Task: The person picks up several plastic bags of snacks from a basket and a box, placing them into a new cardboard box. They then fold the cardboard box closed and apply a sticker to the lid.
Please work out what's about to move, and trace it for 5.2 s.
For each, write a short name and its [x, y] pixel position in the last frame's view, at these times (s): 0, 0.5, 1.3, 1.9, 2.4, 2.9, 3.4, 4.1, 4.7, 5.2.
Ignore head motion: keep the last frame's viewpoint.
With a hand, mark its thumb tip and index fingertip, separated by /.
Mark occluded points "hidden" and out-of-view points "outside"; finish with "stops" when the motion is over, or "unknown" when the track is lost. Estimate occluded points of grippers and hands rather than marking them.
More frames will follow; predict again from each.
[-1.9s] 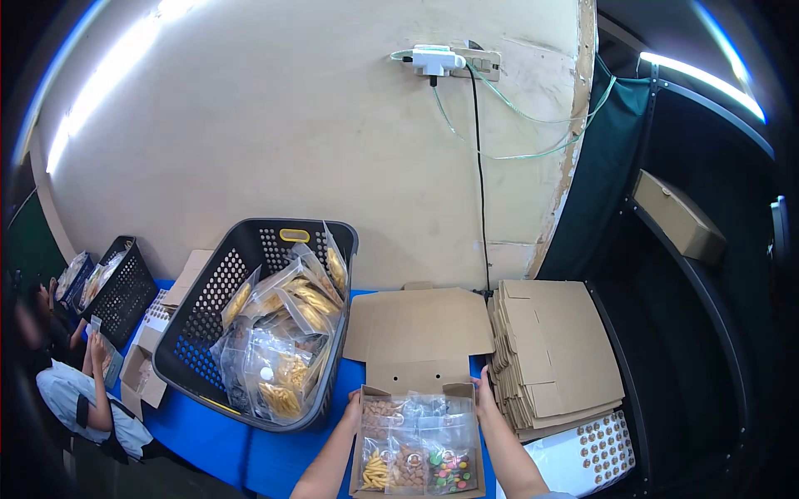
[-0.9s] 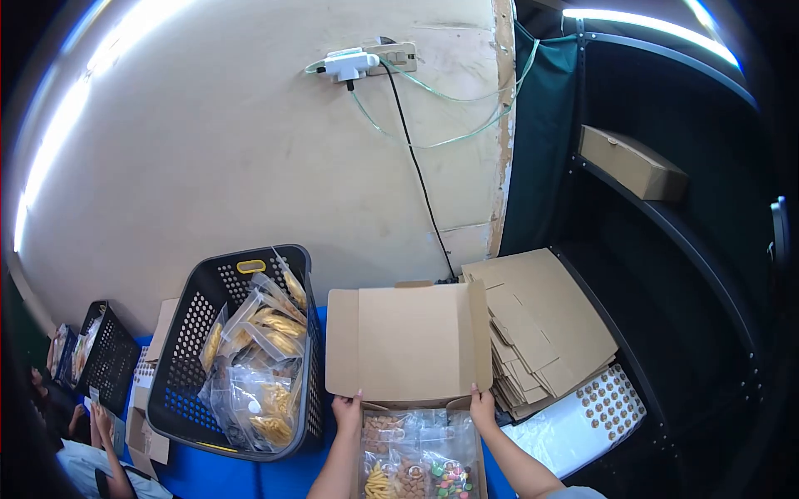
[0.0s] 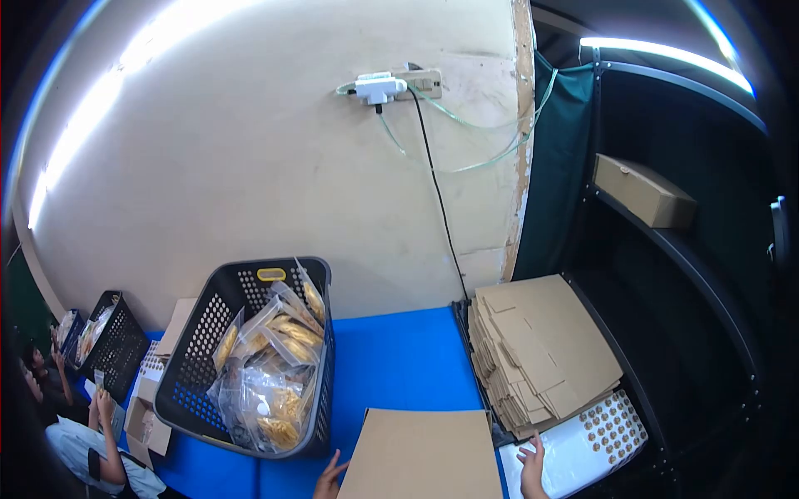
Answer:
brown cardboard snack box: [422, 464] [417, 458] [412, 444] [412, 445] [415, 442] [419, 442] [416, 443] [405, 426] stops
left hand: [348, 454]/[349, 446] [367, 480]/[354, 459] [349, 474]/[354, 464] [349, 474]/[355, 464] [367, 481]/[356, 466] [365, 480]/[355, 465] [367, 481]/[354, 466] [402, 482]/[402, 456] [414, 484]/[401, 456] [411, 484]/[402, 457]
right hand: [524, 453]/[535, 436] [462, 455]/[484, 431] outside/[400, 473] outside/[400, 479] [479, 462]/[478, 458] [591, 450]/[600, 445] [607, 446]/[613, 441] [460, 468]/[458, 462] [454, 462]/[458, 464] [454, 470]/[456, 468]

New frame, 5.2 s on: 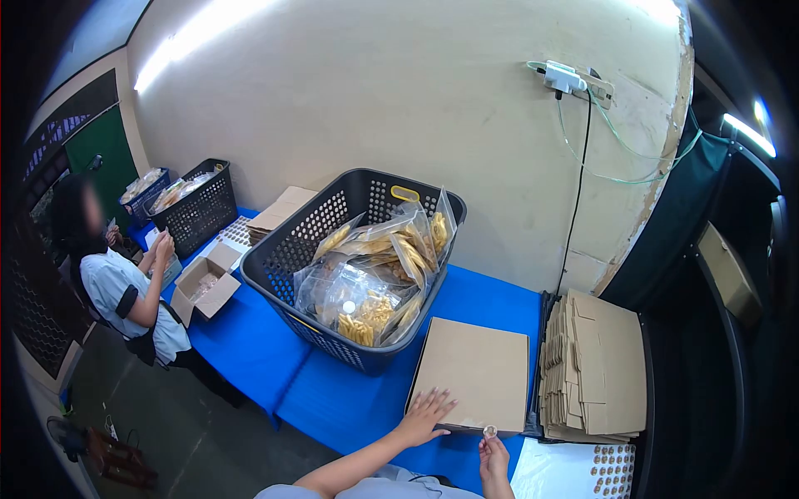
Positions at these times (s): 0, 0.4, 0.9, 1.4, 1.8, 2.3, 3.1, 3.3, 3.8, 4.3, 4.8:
small round sticker: [489, 432] [487, 432] [485, 433] [473, 433] stops
left hand: [449, 431]/[457, 401] [441, 433]/[461, 411] [460, 438]/[467, 416] [469, 421]/[469, 410] [478, 425]/[471, 409] [479, 427]/[473, 411] [470, 433]/[473, 412] stops
right hand: [489, 435]/[490, 434] [487, 433]/[488, 435] [489, 436]/[486, 435] [476, 434]/[477, 436] [474, 435]/[475, 437] [476, 438]/[472, 438] [471, 430]/[469, 443] [474, 428]/[471, 444] [471, 426]/[461, 441] stops

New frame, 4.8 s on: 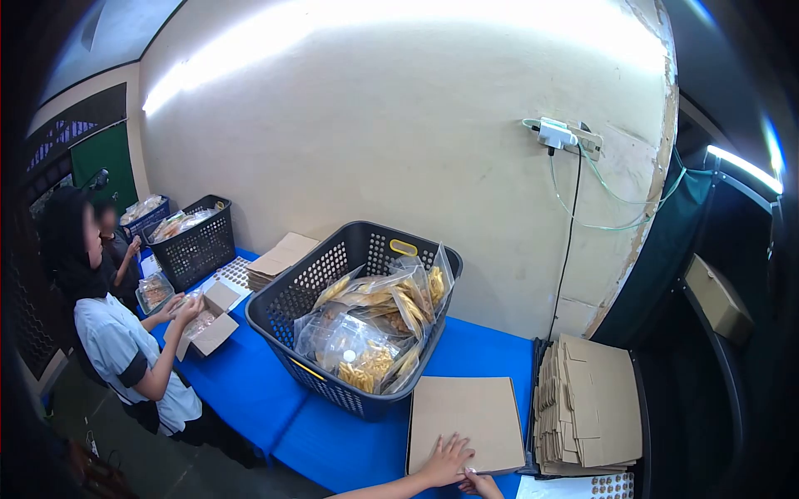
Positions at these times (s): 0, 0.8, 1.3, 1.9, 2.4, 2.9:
brown cardboard snack box: [466, 425] [466, 425] [467, 425] [469, 426] [466, 430] [442, 465]
small round sticker: [469, 470] [469, 472] [465, 470] [466, 469] [467, 472] outside
right hand: [466, 468]/[460, 478] [469, 468]/[460, 480] [473, 467]/[462, 476] [474, 465]/[458, 478] [513, 465]/[519, 463] outside

